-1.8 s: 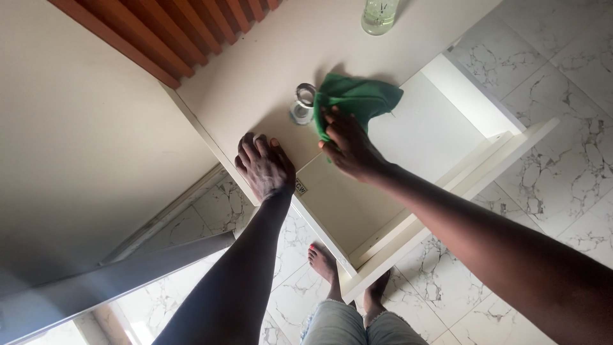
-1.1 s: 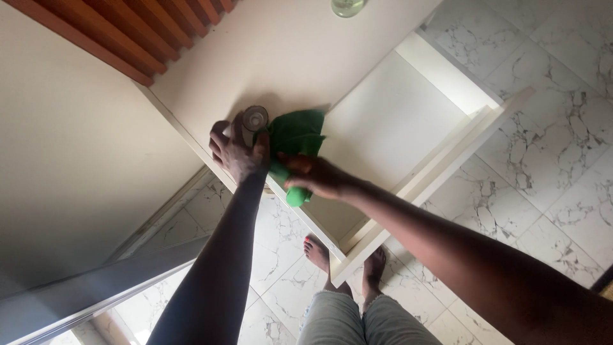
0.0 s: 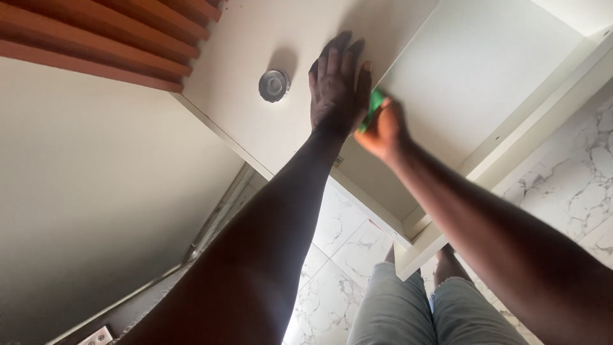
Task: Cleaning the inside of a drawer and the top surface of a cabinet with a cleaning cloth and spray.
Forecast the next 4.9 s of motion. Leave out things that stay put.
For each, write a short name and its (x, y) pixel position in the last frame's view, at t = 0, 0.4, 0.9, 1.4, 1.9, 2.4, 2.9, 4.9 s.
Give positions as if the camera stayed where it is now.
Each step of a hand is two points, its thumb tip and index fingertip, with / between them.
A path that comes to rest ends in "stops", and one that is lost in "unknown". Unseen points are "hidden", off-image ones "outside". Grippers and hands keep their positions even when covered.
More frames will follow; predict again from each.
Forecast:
green cleaning cloth: (373, 107) (349, 155) (405, 228) (576, 62) (455, 86) (398, 105) (447, 70) (465, 40)
left hand: (368, 67)/(361, 39) (369, 71)/(361, 42) (369, 78)/(356, 50) (376, 82)/(362, 55) (382, 87)/(358, 56) (380, 87)/(355, 51) (386, 84)/(361, 44) (385, 80)/(367, 47)
right hand: (371, 93)/(354, 89) (329, 194)/(327, 180) (428, 227)/(425, 226) (590, 52)/(575, 51) (420, 127)/(416, 102) (396, 136)/(378, 132) (424, 103)/(405, 83) (455, 46)/(457, 18)

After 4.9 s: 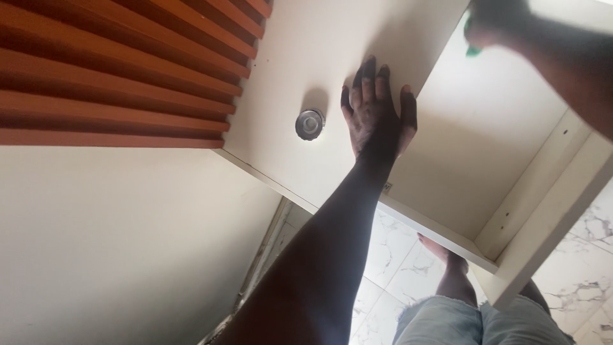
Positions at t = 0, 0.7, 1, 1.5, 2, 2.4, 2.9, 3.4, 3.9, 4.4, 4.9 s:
green cleaning cloth: (471, 36) (499, 25) outside outside outside outside (601, 21) (478, 231) (567, 11) (440, 214) (495, 6)
left hand: (404, 89)/(380, 64) (397, 82)/(374, 60) (392, 81)/(374, 60) (397, 79)/(378, 57) (402, 82)/(382, 62) (396, 80)/(375, 61) (392, 84)/(371, 64) (388, 84)/(367, 65) (390, 86)/(369, 64) stops
right hand: (463, 45)/(457, 19) (482, 43)/(494, 15) outside outside outside (488, 29)/(486, 7) (579, 54)/(604, 26) (474, 216)/(480, 209) (564, 41)/(570, 14) (475, 221)/(469, 214) (500, 17)/outside

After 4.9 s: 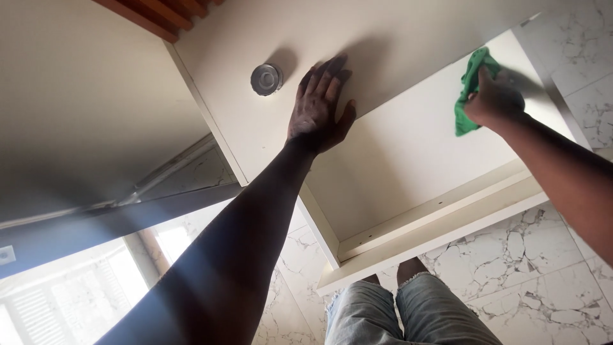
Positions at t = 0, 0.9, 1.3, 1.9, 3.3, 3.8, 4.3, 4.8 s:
green cleaning cloth: (473, 86) (324, 190) (347, 229) (483, 142) (378, 219) (342, 254) (510, 173) (366, 235)
right hand: (470, 98)/(487, 61) (308, 173)/(314, 168) (356, 238)/(350, 228) (481, 135)/(486, 132) (378, 209)/(387, 207) (344, 254)/(349, 247) (508, 165)/(508, 164) (366, 235)/(371, 229)

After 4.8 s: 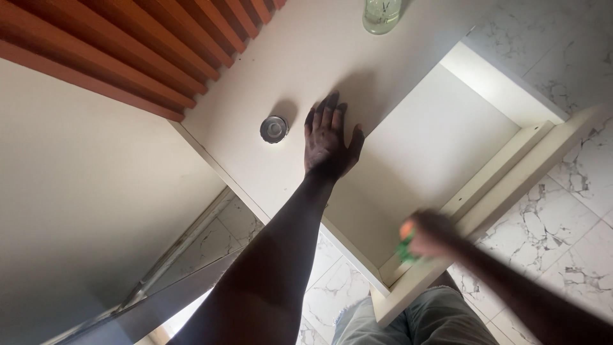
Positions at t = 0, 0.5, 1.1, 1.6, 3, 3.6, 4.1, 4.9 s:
green cleaning cloth: (407, 249) (397, 155) (378, 136) (329, 253) outside (472, 207) (337, 256) (319, 199)
left hand: (358, 127)/(341, 103) (362, 125)/(346, 102) (363, 124)/(348, 101) (365, 127)/(349, 103) (461, 255)/(439, 256) (475, 197)/(453, 192) (346, 248)/(339, 259) (308, 198)/(311, 194)
right hand: (407, 248)/(409, 241) (417, 147)/(409, 140) (372, 127)/(388, 102) (345, 262)/(333, 258) outside (565, 203)/(532, 190) (527, 215)/(514, 190) (385, 286)/(380, 252)

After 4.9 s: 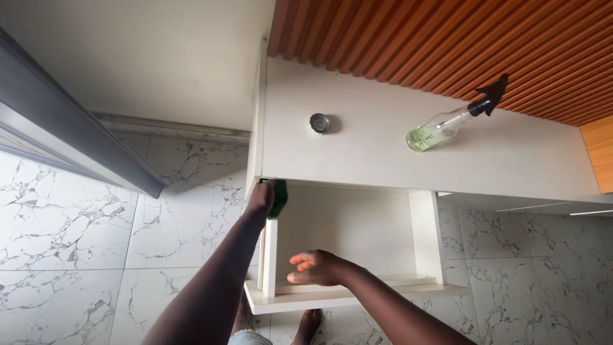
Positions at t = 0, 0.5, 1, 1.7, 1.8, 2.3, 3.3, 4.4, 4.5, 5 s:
green cleaning cloth: (276, 196) (272, 273) (265, 190) (292, 258) (333, 258) (491, 319) (429, 266) (452, 273) (454, 274) (416, 282)
left hand: (272, 187)/(274, 188) (273, 267)/(260, 270) (281, 188)/(272, 183) (300, 270)/(289, 252) (341, 265)/(327, 245) (465, 299)/(462, 292) (437, 302)/(433, 288) (451, 306)/(441, 287) (448, 308)/(439, 289) (444, 310)/(420, 265)
right hand: (291, 279)/(295, 261) (310, 268)/(304, 261) (327, 278)/(322, 275) (368, 273)/(357, 267) (396, 266)/(380, 262) (505, 295)/(480, 295) (438, 267)/(430, 268) (460, 272)/(446, 267) (467, 277)/(452, 268) (425, 282)/(418, 278)

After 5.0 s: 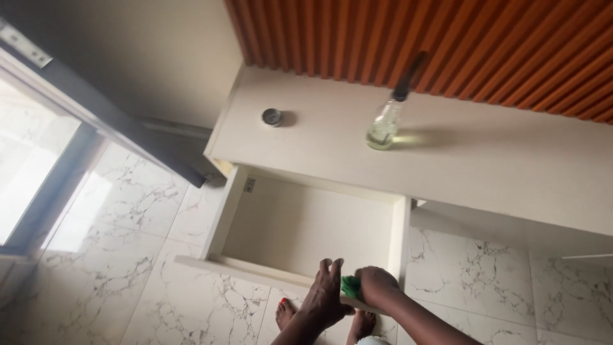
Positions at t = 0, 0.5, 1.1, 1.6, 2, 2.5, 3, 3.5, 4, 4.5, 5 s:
green cleaning cloth: (351, 287) (238, 248) (214, 277) (251, 261) (268, 243) (296, 202) (258, 178) (233, 171) (233, 158) (309, 190) (376, 257)
white drawer: (311, 235) (311, 235) (311, 235) (307, 226) (314, 216) (315, 189) (306, 184) stops
left hand: (351, 315)/(338, 260) (248, 255)/(228, 237) (198, 278)/(198, 288) (237, 263)/(246, 261) (260, 241)/(266, 241) (284, 202)/(289, 202) (260, 179)/(261, 181) (212, 166)/(236, 169) (242, 140)/(236, 145) (318, 182)/(317, 179) (376, 218)/(388, 232)
right hand: (360, 289)/(358, 284) (243, 242)/(243, 236) (298, 168)/(307, 146) (301, 172)/(317, 165) (302, 171)/(313, 159) (298, 162)/(307, 163) (310, 167)/(310, 151) (310, 167)/(309, 147) (314, 168)/(310, 148) (323, 171)/(316, 153) (383, 220)/(378, 225)

